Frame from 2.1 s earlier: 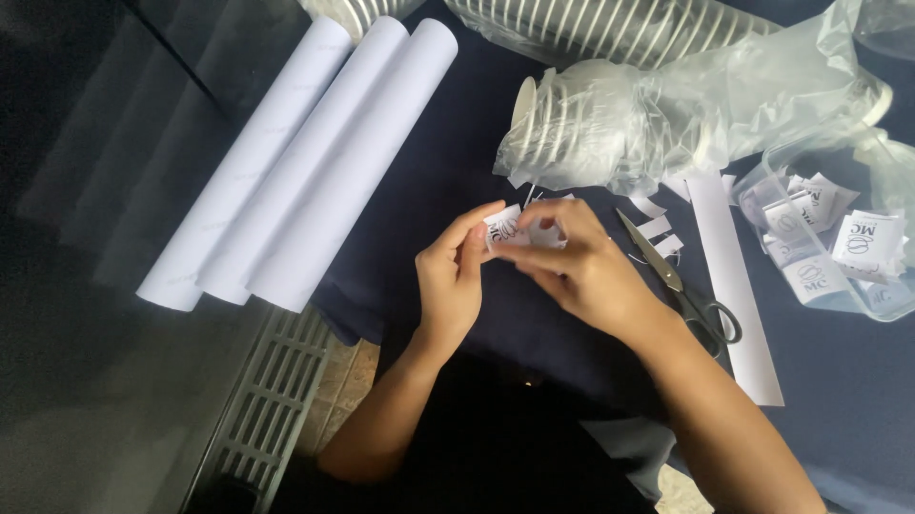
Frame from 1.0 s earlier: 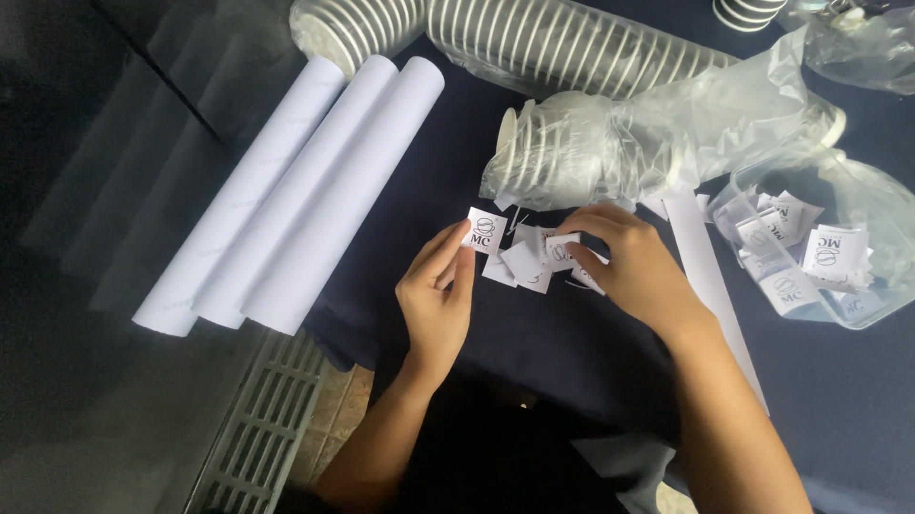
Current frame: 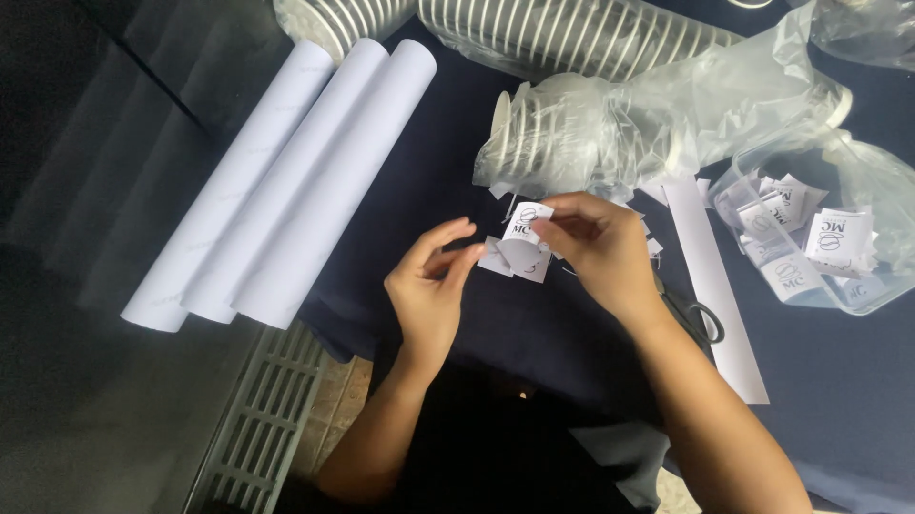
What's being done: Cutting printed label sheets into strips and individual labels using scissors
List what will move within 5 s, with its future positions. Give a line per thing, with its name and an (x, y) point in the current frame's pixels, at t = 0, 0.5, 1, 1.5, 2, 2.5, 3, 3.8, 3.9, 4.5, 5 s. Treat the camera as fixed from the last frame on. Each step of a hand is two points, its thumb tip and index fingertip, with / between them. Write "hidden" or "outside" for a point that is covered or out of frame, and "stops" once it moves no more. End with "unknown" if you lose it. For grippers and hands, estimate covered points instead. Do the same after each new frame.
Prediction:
stack of small white MC labels: (528, 223) (542, 211) (540, 212) (538, 214) (492, 229) (479, 222) (502, 241) (430, 223) (430, 225) (456, 221) (477, 228)
left hand: (479, 245)/(470, 221) (444, 218)/(440, 214) (438, 210)/(449, 208) (449, 219)/(444, 193) (500, 237)/(484, 215) (477, 222)/(482, 204) (522, 257)/(507, 229) (430, 221)/(425, 196) (428, 220)/(429, 198) (444, 220)/(453, 201) (480, 240)/(490, 213)
right hand: (531, 229)/(537, 210) (552, 215)/(558, 199) (549, 214)/(554, 200) (549, 216)/(556, 199) (498, 258)/(514, 202) (542, 224)/(529, 227) (515, 226)/(518, 218) (506, 251)/(505, 222) (485, 277)/(492, 240) (483, 307)/(480, 260) (496, 262)/(493, 231)

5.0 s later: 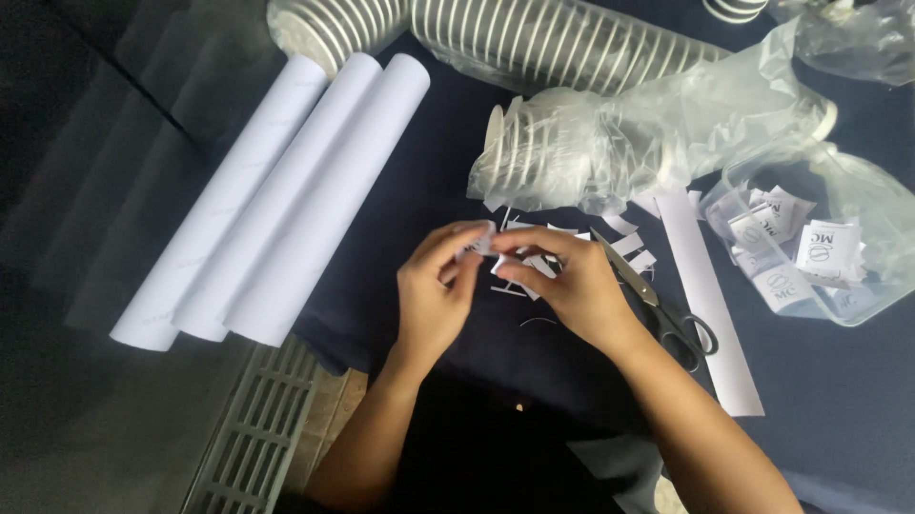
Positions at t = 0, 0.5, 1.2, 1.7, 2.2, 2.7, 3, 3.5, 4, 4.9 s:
stack of small white MC labels: (476, 240) (485, 251) (485, 255) (474, 249) (476, 256) (458, 249) (467, 252) (474, 247) (468, 256) (474, 256)
left hand: (479, 252)/(489, 225) (497, 254)/(486, 238) (484, 255)/(483, 219) (461, 246)/(482, 227) (478, 250)/(483, 222) (453, 247)/(468, 229) (463, 242)/(479, 232) (477, 248)/(482, 230) (464, 260)/(480, 249) (470, 251)/(491, 236)
right hand: (495, 275)/(492, 244) (507, 262)/(511, 241) (510, 264)/(509, 251) (538, 271)/(529, 259) (510, 253)/(493, 264) (516, 249)/(510, 221) (536, 225)/(522, 213) (558, 229)/(541, 205) (574, 253)/(576, 238) (567, 242)/(563, 228)

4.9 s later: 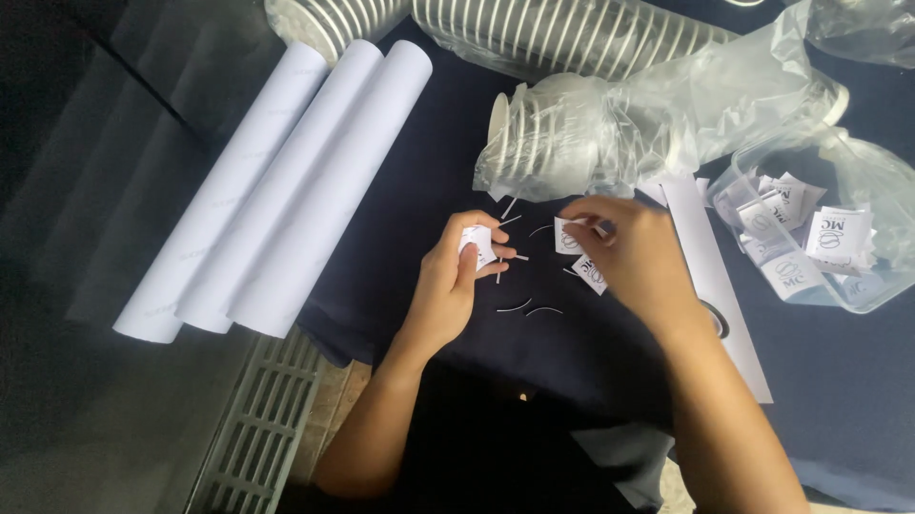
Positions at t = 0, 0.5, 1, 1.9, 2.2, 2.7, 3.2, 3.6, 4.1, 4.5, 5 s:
stack of small white MC labels: (478, 246) (475, 240) (480, 239) (469, 245) (490, 258) (493, 271) (878, 264) (870, 255) (874, 261) stops
short stack of paper cups in a loose plastic sleeve: (592, 136) (592, 136) (592, 136) (592, 136) (592, 136) (592, 136) (592, 136) (624, 108) (637, 102) stops
square white paper scrap: hidden hidden hidden hidden hidden hidden (720, 197) (720, 197) (720, 197) (680, 189) (696, 273)
bunch of thin white paper trimmings: (515, 268) (515, 268) (515, 268) (515, 268) (515, 268) (515, 268) (515, 268) (515, 268) (515, 268) (515, 268) (540, 252)
left hand: (473, 241)/(494, 225) (479, 243)/(490, 218) (485, 239)/(489, 211) (479, 242)/(473, 207) (518, 266)/(503, 213) (512, 277)/(489, 201) (508, 242)/(540, 239) (562, 177)/(608, 135) (437, 192)/(429, 141) (456, 211)/(464, 181) (573, 334)/(565, 214)
right hand: (571, 231)/(567, 216) (568, 229)/(550, 186) (495, 255)/(508, 250) (562, 242)/(526, 225) (517, 252)/(507, 244) (503, 263)/(497, 257) outside (879, 284)/(854, 259) (685, 299)/(668, 252) (674, 202)/(675, 192) (647, 276)/(643, 218)

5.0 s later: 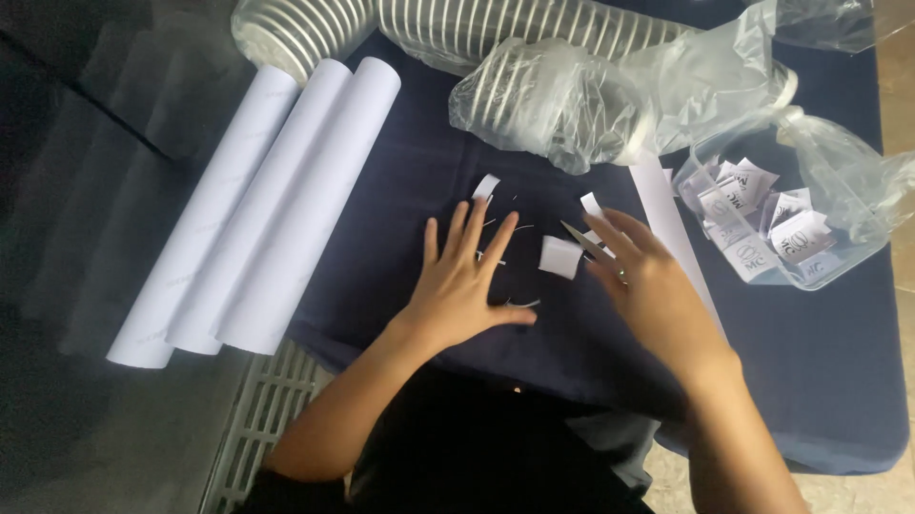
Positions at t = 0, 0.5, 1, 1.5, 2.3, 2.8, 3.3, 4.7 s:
rolled printed label sheet: (313, 206) (313, 206) (313, 206) (315, 210) (462, 250) (479, 239) (519, 227) (522, 135)
black-handled scissors: (622, 274) (646, 287) (709, 296) (603, 287) (601, 309) stops
bunch of thin white paper trimmings: (500, 250) (524, 240) (628, 270) (589, 246) stops
left hand: (530, 326)/(513, 214) (560, 300)/(530, 178) (658, 224)/(622, 179) (336, 254)/(269, 197) (463, 318)/(438, 263) (463, 294)/(444, 248) (412, 297)/(427, 238) (362, 223)/(311, 172)
right hand: (593, 267)/(585, 213) (641, 306)/(656, 280) (709, 320)/(716, 292) (601, 313)/(608, 281) (485, 356)/(472, 288) (501, 339)/(501, 267) (533, 312)/(481, 309) (773, 259)/(761, 205)

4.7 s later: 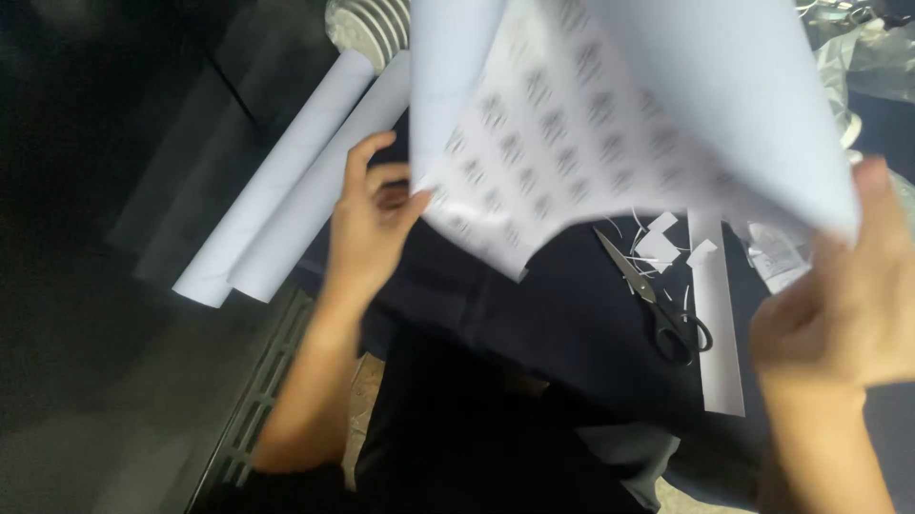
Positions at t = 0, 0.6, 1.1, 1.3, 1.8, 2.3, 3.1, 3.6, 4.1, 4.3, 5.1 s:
rolled printed label sheet: (608, 121) (469, 238) (497, 265) (494, 260) (525, 270) (532, 203) (526, 294) stops
left hand: (429, 194)/(393, 140) (465, 285)/(433, 240) (382, 324)/(298, 308) (437, 309)/(398, 301) (424, 262)/(441, 258) (410, 158)/(410, 154) (438, 330)/(455, 312) (430, 318)/(442, 314) (408, 326)/(432, 318) (400, 321)/(431, 316) (473, 323)/(474, 315)
right hand: (839, 259)/(833, 209) (601, 347)/(552, 338) (599, 326)/(561, 289) (602, 315)/(573, 282) (638, 260)/(614, 249) (687, 156)/(662, 151) (643, 364)/(615, 339) (670, 359)/(641, 335) (688, 369)/(645, 347) (731, 385)/(649, 349) (610, 352)/(576, 325)

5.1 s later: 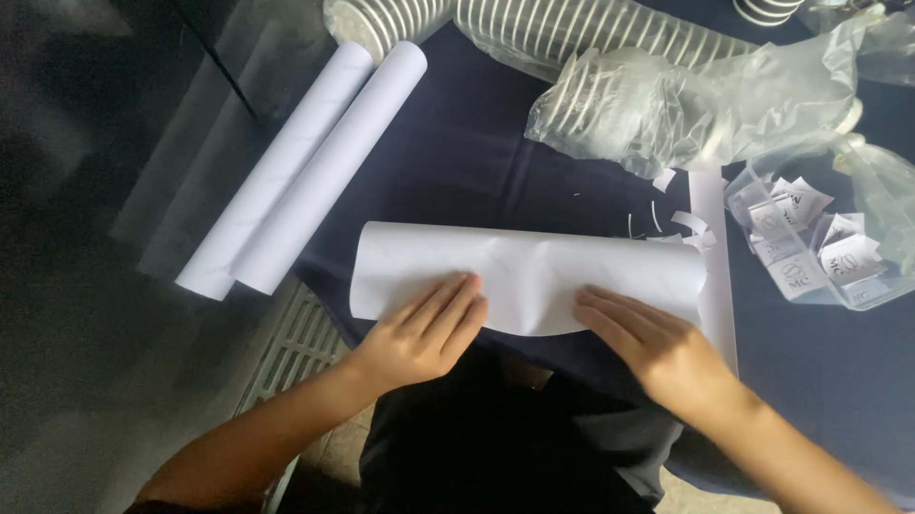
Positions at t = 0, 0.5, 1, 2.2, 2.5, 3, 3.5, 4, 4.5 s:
rolled printed label sheet: (529, 280) (535, 301) (527, 295) (525, 408) (570, 339) (623, 288) (555, 441) (528, 299) (520, 284)
left hand: (477, 309)/(478, 301) (472, 296)/(460, 297) (494, 279)/(450, 267) (464, 341)/(503, 316) (432, 356)/(491, 389) (490, 402)/(483, 346) (418, 446)/(447, 384) (456, 257)/(461, 211) (450, 229)/(457, 197)
right hand: (614, 337)/(579, 311) (656, 306)/(614, 287) (538, 375)/(537, 302) (678, 450)/(611, 360) (651, 340)/(598, 308) (671, 349)/(603, 317) (701, 458)/(723, 440) (588, 239)/(587, 216) (590, 229)/(588, 211)

